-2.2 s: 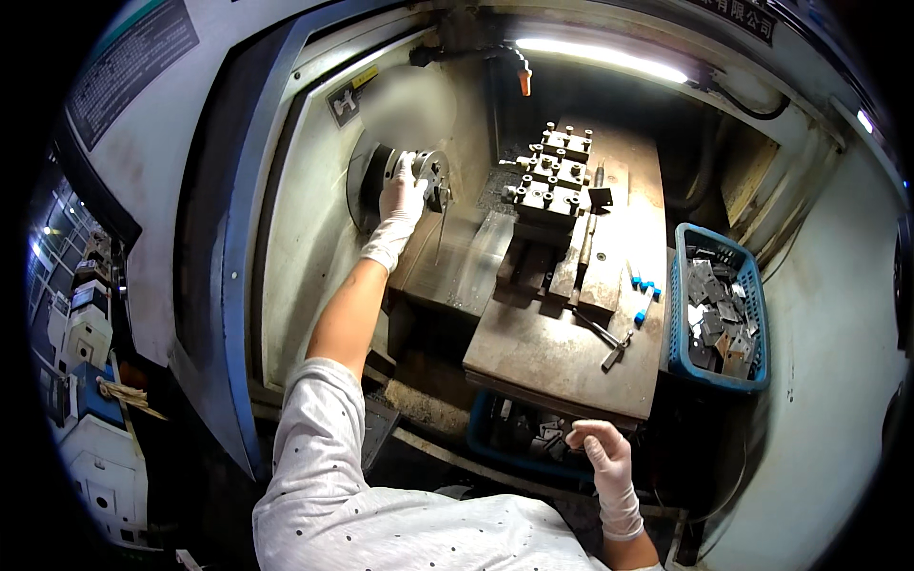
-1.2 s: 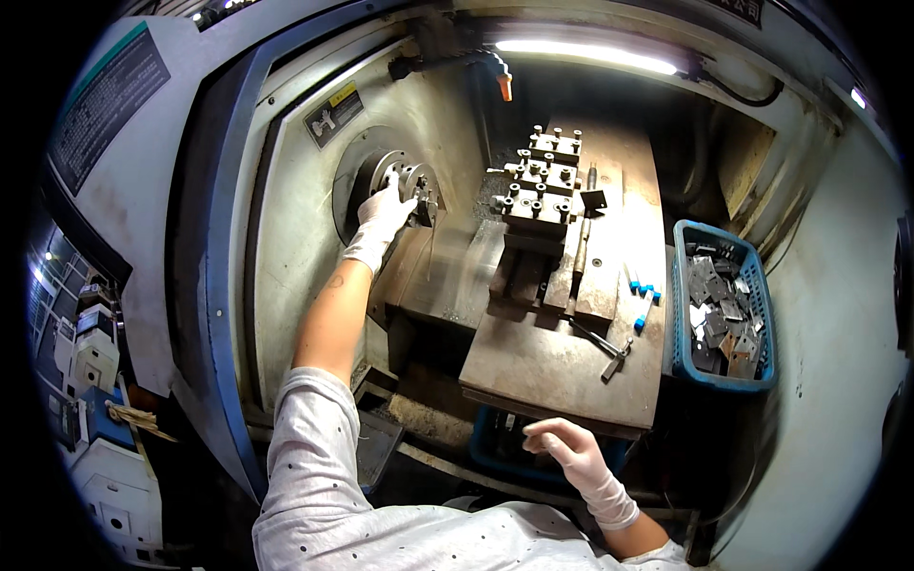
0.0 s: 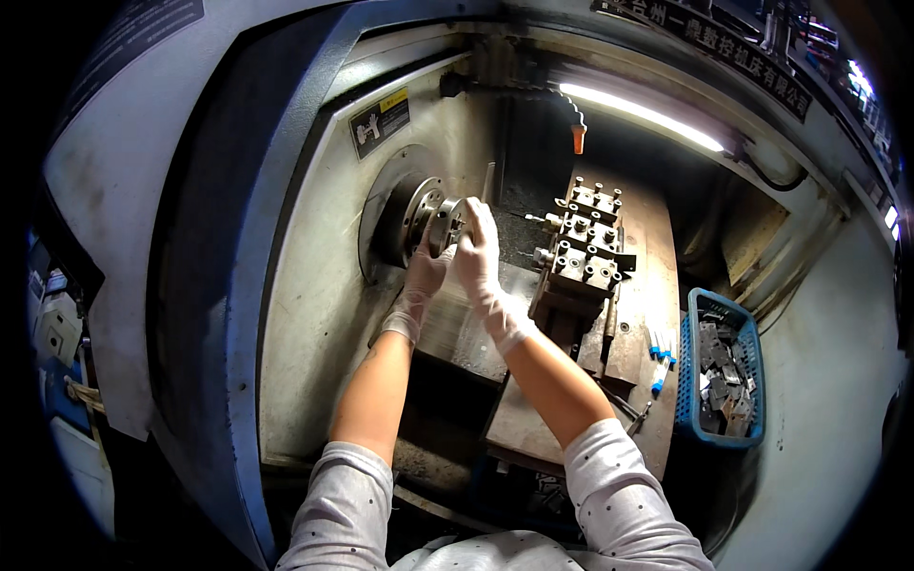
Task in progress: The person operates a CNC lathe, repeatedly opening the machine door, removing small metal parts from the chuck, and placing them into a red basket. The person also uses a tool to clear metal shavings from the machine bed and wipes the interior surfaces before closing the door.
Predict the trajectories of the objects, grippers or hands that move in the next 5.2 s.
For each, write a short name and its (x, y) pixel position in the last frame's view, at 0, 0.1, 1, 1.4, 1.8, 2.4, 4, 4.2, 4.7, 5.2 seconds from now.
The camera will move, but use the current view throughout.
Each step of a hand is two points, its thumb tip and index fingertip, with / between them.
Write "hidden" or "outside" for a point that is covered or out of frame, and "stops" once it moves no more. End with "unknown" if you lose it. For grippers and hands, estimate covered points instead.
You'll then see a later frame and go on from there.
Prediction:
round steel lathe chuck with fixture: (436, 223) (437, 218) (432, 216) (437, 216) (432, 225) (438, 220) (438, 216) (431, 219) (415, 279) (415, 279)
steel ring wrench: (618, 403) (618, 403) (466, 272) (471, 273) (463, 270) (479, 259) (506, 267) (576, 394) (586, 432) (586, 432)
left hand: (459, 245)/(438, 213) (461, 244)/(437, 214) (465, 201)/(455, 199) (467, 204)/(464, 196) (455, 217)/(453, 197) (463, 213)/(459, 196) (466, 200)/(461, 193) (463, 198)/(458, 173) (131, 385)/(67, 385) (159, 316)/(114, 284)
right hand: (473, 231)/(470, 203) (478, 238)/(477, 229) (458, 283)/(439, 301) (466, 286)/(458, 291) (459, 280)/(434, 306) (480, 265)/(469, 272) (506, 278)/(487, 304) (592, 404)/(596, 403) (559, 488)/(557, 477) (424, 542)/(420, 536)

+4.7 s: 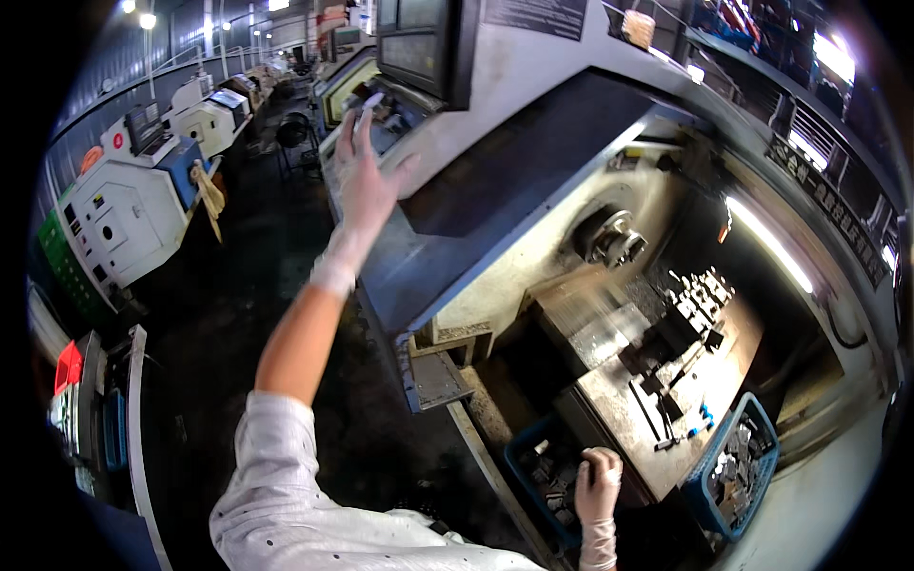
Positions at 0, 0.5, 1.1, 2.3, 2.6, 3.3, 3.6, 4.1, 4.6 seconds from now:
left hand: (413, 159)/(370, 110) (451, 151)/(429, 110) (172, 351)/(164, 331) unknown
right hand: (589, 460)/(594, 450) (450, 446)/(450, 440) (339, 382)/(344, 381) unknown

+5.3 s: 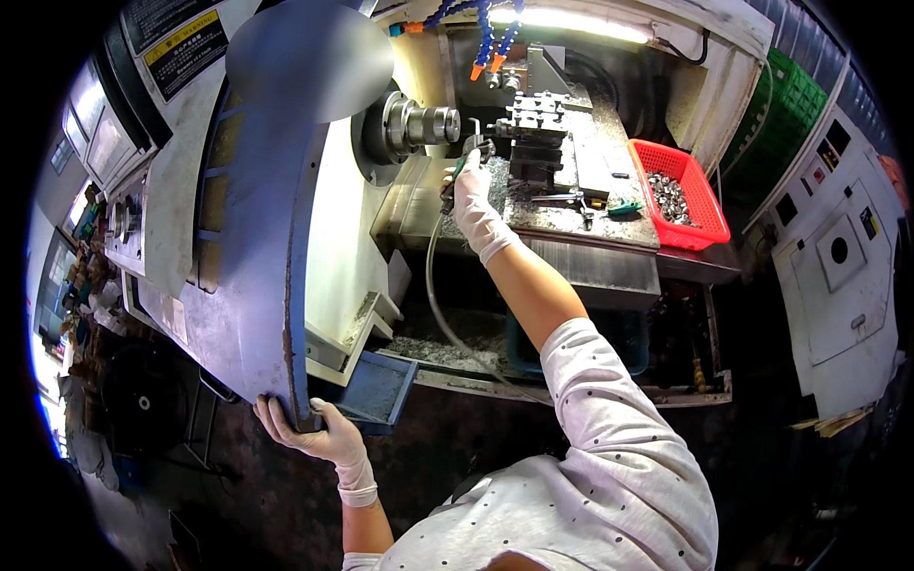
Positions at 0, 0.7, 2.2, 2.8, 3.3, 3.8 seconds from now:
green air blow gun with hose: (466, 160) (677, 358) hidden hidden hidden hidden
left hand: (304, 405)/(267, 402) (277, 408)/(231, 408) (310, 419)/(264, 433) (109, 269)/(93, 243) (121, 255)/(106, 213) (160, 375)/(147, 354)
right hand: (471, 146)/(448, 166) (685, 334)/(695, 328) (441, 126)/(454, 115) (445, 122)/(460, 121) (449, 122)/(457, 123) (441, 253)/(434, 236)

